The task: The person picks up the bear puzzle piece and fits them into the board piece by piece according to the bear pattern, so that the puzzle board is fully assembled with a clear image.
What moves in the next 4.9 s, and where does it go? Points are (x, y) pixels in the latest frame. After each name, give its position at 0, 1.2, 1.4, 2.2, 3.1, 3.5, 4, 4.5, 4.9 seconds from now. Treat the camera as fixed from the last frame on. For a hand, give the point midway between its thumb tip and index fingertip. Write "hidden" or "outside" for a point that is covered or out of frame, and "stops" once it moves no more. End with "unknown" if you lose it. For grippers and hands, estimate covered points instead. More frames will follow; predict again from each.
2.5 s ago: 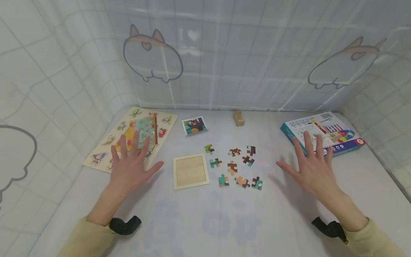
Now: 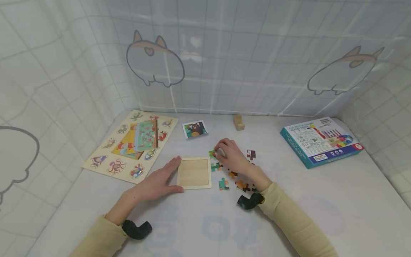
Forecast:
light green corner puzzle piece: (212, 153) (211, 155) (207, 158) (190, 163) stops
right hand: (210, 154) (209, 156) (205, 158) (187, 163) stops

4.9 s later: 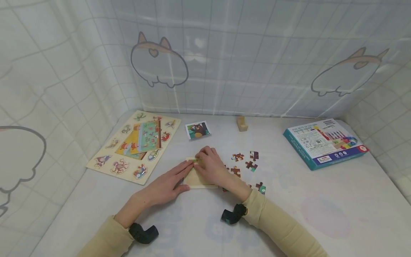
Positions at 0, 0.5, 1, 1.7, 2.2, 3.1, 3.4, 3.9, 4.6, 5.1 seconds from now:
brown bear face puzzle piece: (238, 157) (238, 157) (238, 157) (238, 157) (238, 157) (238, 157) (238, 157) (238, 156) (234, 155) (222, 155)
right hand: (189, 163) (195, 158) (220, 157) (237, 155) (235, 156) (236, 158) (236, 158) (237, 158) (233, 156) (220, 156)

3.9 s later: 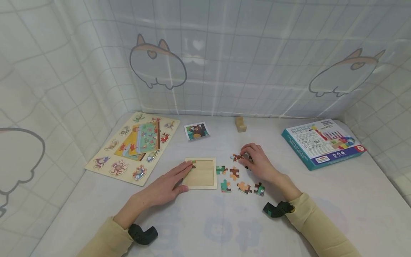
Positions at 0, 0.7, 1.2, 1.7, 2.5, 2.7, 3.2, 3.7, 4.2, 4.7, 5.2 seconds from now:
brown bear face puzzle piece: (237, 157) (233, 156) (221, 156) (210, 157) (200, 162) stops
right hand: (235, 159) (231, 157) (219, 157) (207, 158) (197, 162) stops

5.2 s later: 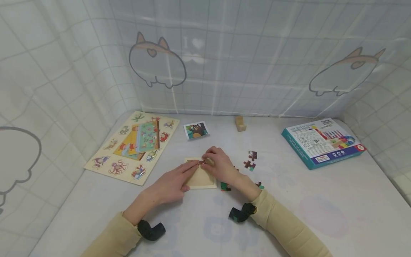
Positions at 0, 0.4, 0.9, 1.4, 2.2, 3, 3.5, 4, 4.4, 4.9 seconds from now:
right hand: (196, 164) (196, 164) (196, 163) (200, 161) (235, 156) (251, 155) (250, 156) (250, 156) (251, 155) (247, 153)

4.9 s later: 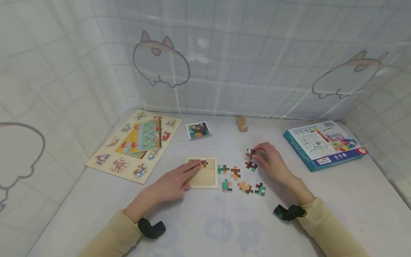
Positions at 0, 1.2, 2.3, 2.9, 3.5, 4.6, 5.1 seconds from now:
dark brown corner puzzle piece: (250, 153) (219, 156) (212, 161) stops
right hand: (249, 154) (216, 157) (208, 161) stops

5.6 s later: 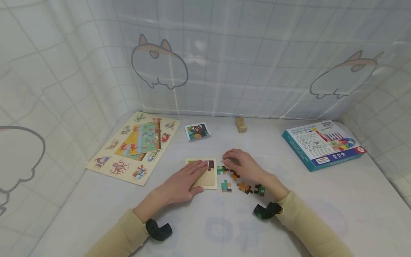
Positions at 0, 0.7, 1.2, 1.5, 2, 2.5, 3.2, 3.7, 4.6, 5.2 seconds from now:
teal and brown edge puzzle piece: (222, 170) (222, 170) (222, 170) (222, 170) (222, 170) (223, 169) (223, 168) (223, 167) (221, 167) (206, 166)
right hand: (217, 162) (219, 171) (218, 173) (219, 172) (219, 172) (220, 171) (220, 170) (220, 169) (218, 169) (203, 168)

